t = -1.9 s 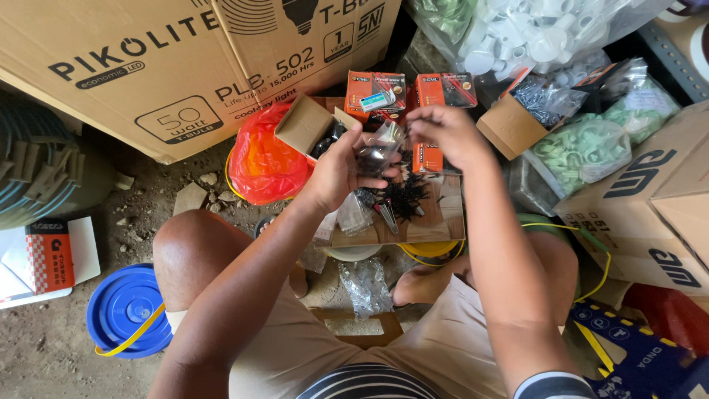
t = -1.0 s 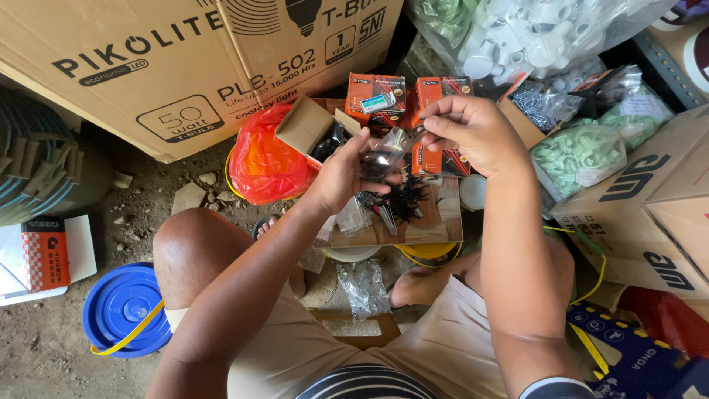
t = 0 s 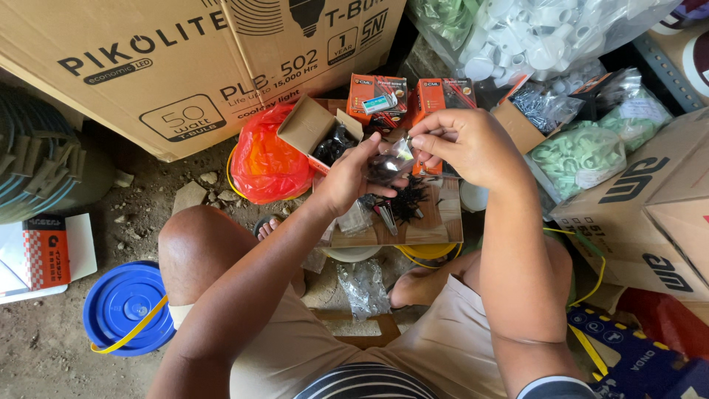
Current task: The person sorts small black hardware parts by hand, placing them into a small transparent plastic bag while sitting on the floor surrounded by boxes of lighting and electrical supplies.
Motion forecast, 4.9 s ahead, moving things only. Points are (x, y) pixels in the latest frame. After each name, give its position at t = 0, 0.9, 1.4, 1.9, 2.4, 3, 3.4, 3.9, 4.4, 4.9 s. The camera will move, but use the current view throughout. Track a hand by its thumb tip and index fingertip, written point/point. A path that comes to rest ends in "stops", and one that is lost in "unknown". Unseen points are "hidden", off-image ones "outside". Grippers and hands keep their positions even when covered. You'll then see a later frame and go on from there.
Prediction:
small clear plastic bag of black screws: (391, 162) (391, 159) (392, 157) (394, 160) (394, 160) (393, 162) (392, 159) (409, 155) (404, 152) (404, 158)
left hand: (380, 134)/(405, 153) (379, 132)/(405, 152) (379, 131)/(403, 153) (381, 133)/(409, 153) (378, 133)/(410, 153) (372, 129)/(412, 147) (367, 128)/(410, 142) (412, 180)/(415, 175) (411, 180)/(419, 156) (411, 187)/(418, 154)
right hand: (417, 142)/(411, 138) (422, 143)/(414, 139) (429, 138)/(422, 132) (419, 143)/(411, 136) (425, 112)/(419, 101) (400, 116)/(396, 106) (406, 159)/(406, 137) (429, 153)/(430, 150) (420, 161)/(416, 147) (415, 170)/(411, 161)

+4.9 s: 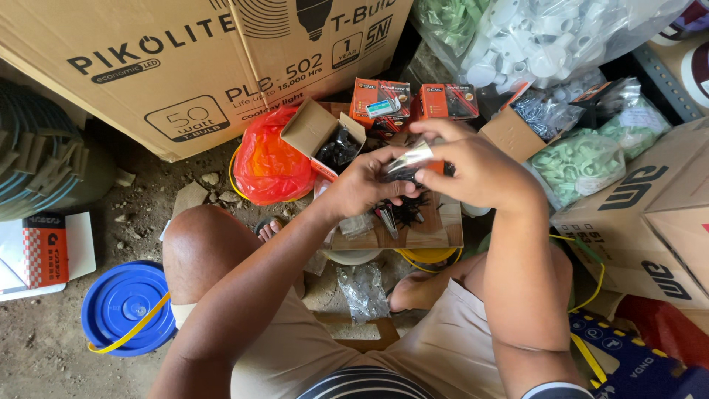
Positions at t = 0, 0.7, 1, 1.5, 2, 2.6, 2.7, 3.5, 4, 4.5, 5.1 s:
small clear plastic bag of black screws: (407, 162) (408, 166) (403, 162) (392, 162) (380, 150) (381, 147) (382, 148) (379, 148) (379, 148) (380, 148) (394, 160)
pinch of small black screws: hidden hidden hidden hidden hidden hidden hidden hidden (393, 169) (404, 142) (431, 139)
left hand: (413, 191)/(420, 158) (412, 188)/(413, 177) (407, 187)/(408, 175) (405, 190)/(401, 169) (393, 169)/(386, 154) (390, 168)/(384, 153) (389, 167)/(384, 153) (388, 166)/(384, 155) (389, 165)/(386, 156) (389, 167)/(385, 156) (398, 177)/(392, 165)
right hand: (418, 174)/(413, 165) (428, 168)/(428, 160) (424, 171)/(426, 164) (438, 136)/(433, 121) (379, 193)/(392, 185) (370, 182)/(380, 173) (368, 181)/(376, 173) (388, 175)/(386, 166) (395, 164)/(391, 161) (417, 142)/(404, 132) (440, 146)/(429, 129)

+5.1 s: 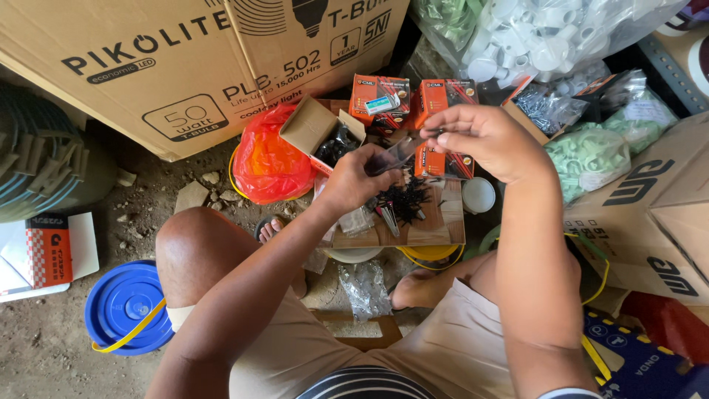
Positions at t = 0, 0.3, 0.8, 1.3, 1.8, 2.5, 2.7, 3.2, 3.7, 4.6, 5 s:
small clear plastic bag of black screws: (393, 156) (398, 161) (406, 161) (408, 157) (408, 156) (404, 148) (397, 144) (394, 144) (390, 141) (398, 150) (398, 153)
pinch of small black screws: hidden hidden hidden hidden hidden hidden hidden hidden (400, 165) (424, 126) (418, 130)
left hand: (397, 173)/(392, 161) (410, 178)/(407, 167) (421, 178)/(417, 167) (419, 175)/(416, 165) (424, 174)/(419, 163) (394, 171)/(409, 149) (388, 165)/(403, 143) (385, 164)/(401, 143) (383, 160)/(396, 141) (388, 171)/(402, 155) (391, 172)/(404, 157)
right hand: (439, 141)/(428, 125) (427, 147)/(421, 146) (435, 148)/(427, 134) (438, 142)/(426, 129) (428, 143)/(425, 123) (427, 117)/(423, 115) (391, 173)/(406, 171) (397, 205)/(397, 178) (394, 169)/(398, 171) (431, 124)/(423, 124) (426, 130)/(420, 130)

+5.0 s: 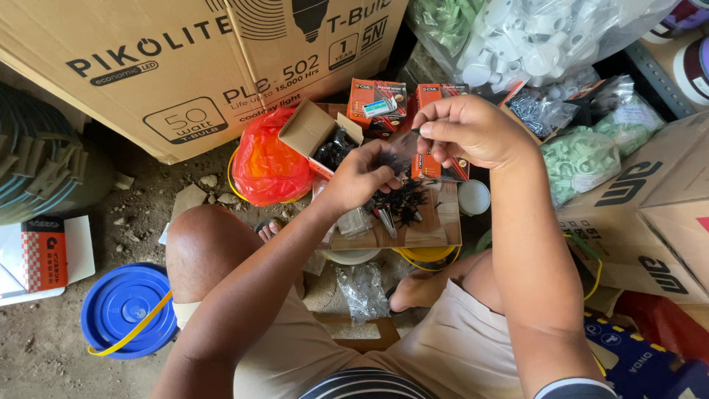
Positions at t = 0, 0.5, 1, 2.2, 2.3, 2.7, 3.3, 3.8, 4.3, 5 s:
small clear plastic bag of black screws: (397, 154) (401, 154) (400, 154) (404, 143) (404, 142) (398, 141) (388, 139) stops
left hand: (390, 172)/(403, 158) (388, 173)/(405, 157) (389, 173)/(406, 158) (403, 161)/(417, 140) (401, 158)/(416, 142) (403, 156)/(414, 135) (394, 152)/(399, 137) (386, 166)/(401, 140) stops
right hand: (424, 131)/(419, 132) (435, 133)/(431, 129) (425, 140)/(418, 134) (394, 179)/(391, 175) (392, 182)/(391, 176) (384, 189)/(386, 184) (383, 190)/(386, 186) (391, 188)/(385, 187) (387, 195)/(386, 185) (380, 188)/(387, 183)

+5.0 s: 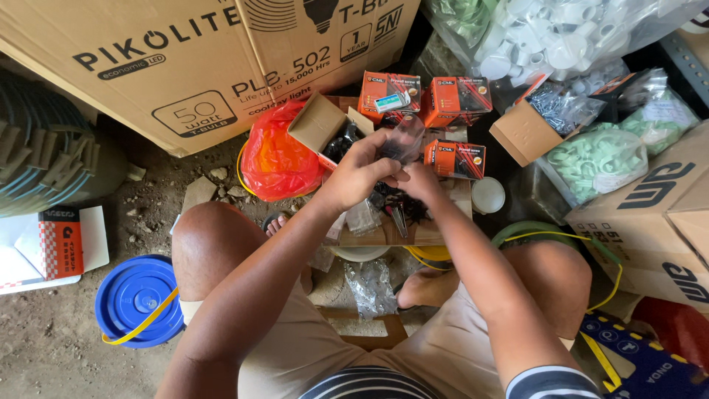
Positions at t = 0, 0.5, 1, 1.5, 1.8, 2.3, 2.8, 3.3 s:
pinch of small black screws: hidden (406, 170) (406, 168) (409, 158) (417, 139) (432, 114) (428, 129) hidden
left hand: (399, 164)/(412, 143) (394, 164)/(408, 144) (396, 163)/(409, 142) (395, 160)/(408, 142) (390, 157)/(401, 138) (389, 158)/(403, 139) (398, 168)/(411, 152) (405, 173)/(417, 157)
right hand: (391, 185)/(398, 179) (407, 167)/(406, 165) (404, 166)/(405, 166) (410, 146)/(407, 145) (425, 126)/(410, 129) (450, 123)/(426, 104) (442, 129)/(429, 121) (431, 143)/(426, 142)

